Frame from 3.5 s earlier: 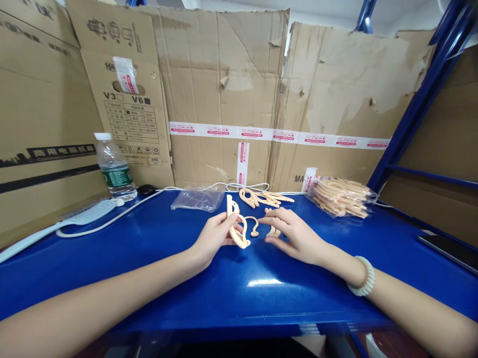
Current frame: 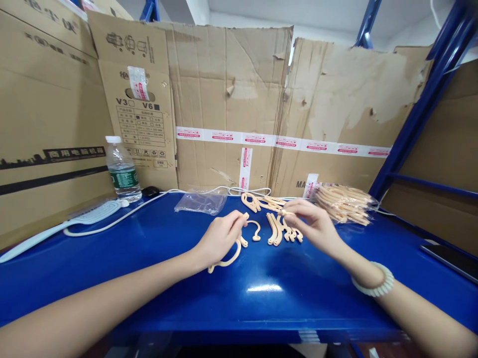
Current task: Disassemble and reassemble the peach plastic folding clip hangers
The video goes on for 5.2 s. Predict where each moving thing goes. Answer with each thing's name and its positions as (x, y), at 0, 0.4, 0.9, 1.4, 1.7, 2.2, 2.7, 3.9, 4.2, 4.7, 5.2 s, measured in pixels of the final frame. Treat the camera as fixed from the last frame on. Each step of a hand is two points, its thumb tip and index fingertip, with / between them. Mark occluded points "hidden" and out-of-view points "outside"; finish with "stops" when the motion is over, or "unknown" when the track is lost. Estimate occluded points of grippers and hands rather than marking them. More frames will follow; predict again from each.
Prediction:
peach folding hanger body: (232, 239) (228, 246) (239, 233) (245, 224) (237, 237) (237, 240) (232, 224) (243, 225) (239, 224) (237, 222) (236, 220)
peach hanger hook: (229, 259) (247, 296) (276, 241) (277, 228) (278, 237) (278, 238) (277, 234) (257, 229) (255, 226) stops
left hand: (246, 215)/(245, 228) (239, 209)/(240, 221) (229, 206)/(230, 213) (235, 207)/(234, 210) (261, 249)/(263, 244) (264, 253)/(252, 257) (256, 245)/(248, 249) (248, 243)/(246, 240) (244, 239)/(244, 234) stops
right hand: (286, 215)/(281, 218) (291, 219)/(283, 221) (292, 218)/(281, 221) (271, 237)/(268, 232) (266, 251)/(265, 246) (264, 259)/(263, 253) (268, 244)/(268, 244) (260, 234)/(253, 229) (273, 244)/(268, 228) (285, 238)/(280, 228) (289, 233)/(290, 230)

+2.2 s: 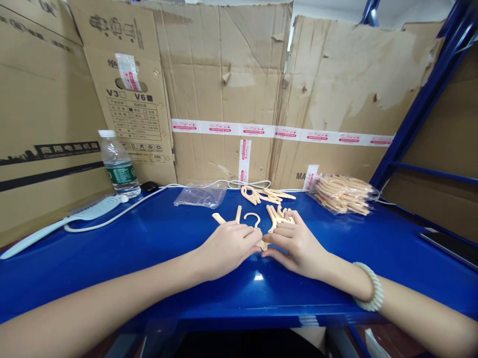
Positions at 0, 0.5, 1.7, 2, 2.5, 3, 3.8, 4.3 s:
peach folding hanger body: (235, 232) (231, 215) (243, 217) (239, 216) (236, 214) stops
peach hanger hook: (277, 229) (277, 225) (258, 221) (255, 217) stops
left hand: (264, 244)/(252, 249) (256, 237)/(249, 241) (248, 235)/(246, 232) (244, 231)/(244, 227) (244, 230)/(243, 226) (244, 230)/(243, 225) (246, 230)/(245, 225) (244, 226)/(246, 225)
right hand: (264, 250)/(263, 245) (268, 235)/(268, 235) (260, 226)/(252, 221) (273, 235)/(268, 220) (285, 229)/(280, 219) (289, 224)/(290, 221) (272, 224)/(262, 221) (284, 195)/(284, 194)

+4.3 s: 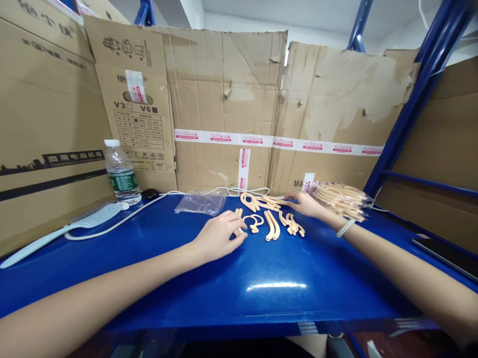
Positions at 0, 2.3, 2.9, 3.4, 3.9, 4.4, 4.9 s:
peach folding hanger body: (271, 203) (268, 204) (278, 198) (251, 235) (240, 228) (243, 248) (237, 269)
peach hanger clip end: hidden hidden hidden hidden (276, 222) (283, 215) (282, 230)
left hand: (245, 233)/(247, 232) (254, 278)/(272, 248) (246, 232)/(250, 218) (251, 230)/(250, 223) (227, 197)/(228, 208) (251, 222)/(254, 231) (260, 245)/(260, 254)
right hand: (283, 202)/(283, 201) (277, 200)/(277, 196) (281, 203)/(278, 195) (264, 237)/(258, 211) (268, 222)/(271, 228) (269, 230)/(275, 225) (264, 240)/(263, 243)

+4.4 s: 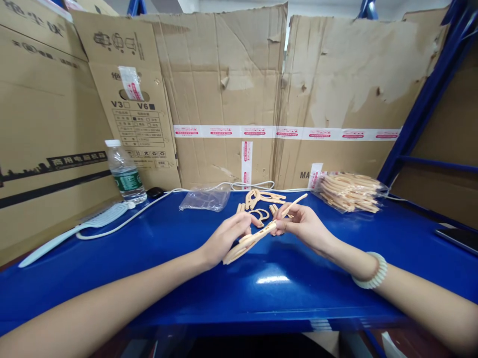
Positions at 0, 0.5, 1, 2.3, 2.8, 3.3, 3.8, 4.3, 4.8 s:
peach folding hanger body: (247, 244) (242, 265) (240, 273) (250, 244) (250, 243) (250, 242) (252, 241) (248, 230) (244, 232)
peach hanger clip end: (288, 209) (287, 225) (304, 264) (290, 213) (294, 208) (300, 211) stops
curved peach hanger arm: hidden hidden hidden (262, 253) (262, 251) (262, 250) (263, 255) (287, 222) (286, 219)
left hand: (254, 217)/(258, 226) (265, 241)/(265, 249) (266, 243)/(255, 257) (251, 223)/(258, 215) (250, 223)/(257, 214) (248, 220)/(256, 213) (262, 225)/(265, 226) (248, 216)/(256, 227) (244, 218)/(252, 228)
right hand: (273, 225)/(280, 219) (269, 236)/(267, 239) (277, 245)/(274, 254) (294, 222)/(290, 222) (300, 214)/(299, 216) (293, 215)/(289, 213) (265, 259)/(264, 260) (272, 244)/(270, 250) (289, 222)/(287, 227)

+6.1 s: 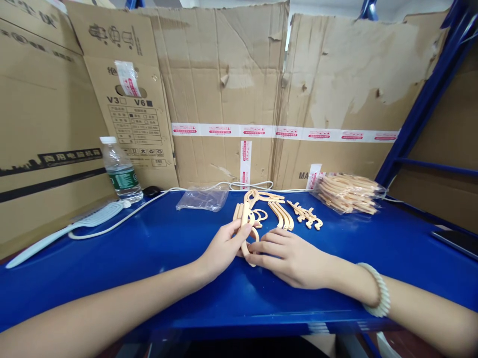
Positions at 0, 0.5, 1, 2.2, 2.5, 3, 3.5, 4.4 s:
peach folding hanger body: (247, 230) (241, 227) (247, 219) (227, 242) (232, 238) (245, 236) (244, 236) (236, 233)
peach hanger clip end: hidden (246, 200) (280, 225) (306, 192) (304, 205) (302, 206) stops
peach hanger hook: (255, 240) (262, 255) (248, 247) (229, 252) (230, 248) (258, 229) (273, 247) (267, 243)
left hand: (258, 222)/(257, 230) (251, 216)/(250, 223) (250, 223)/(257, 223) (245, 216)/(246, 228) (242, 213)/(244, 224) (239, 211)/(240, 219) (242, 210)/(239, 218) (252, 242)/(254, 243)
right hand: (266, 264)/(245, 258) (271, 249)/(256, 241) (275, 220)/(272, 214) (299, 194)/(296, 198) (303, 203)/(299, 207) (285, 224)/(272, 213) (267, 255)/(262, 248) (260, 252)/(266, 247)

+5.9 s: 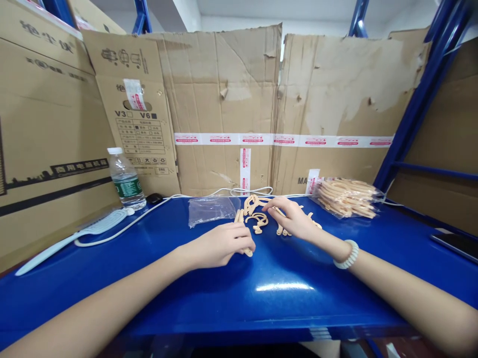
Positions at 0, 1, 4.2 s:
peach folding hanger body: (240, 237) (234, 233) (229, 217)
left hand: (241, 244)/(250, 254) (232, 236)/(241, 242) unknown
right hand: (268, 208)/(263, 213) (271, 208)/(266, 213) (229, 257)/(232, 239)

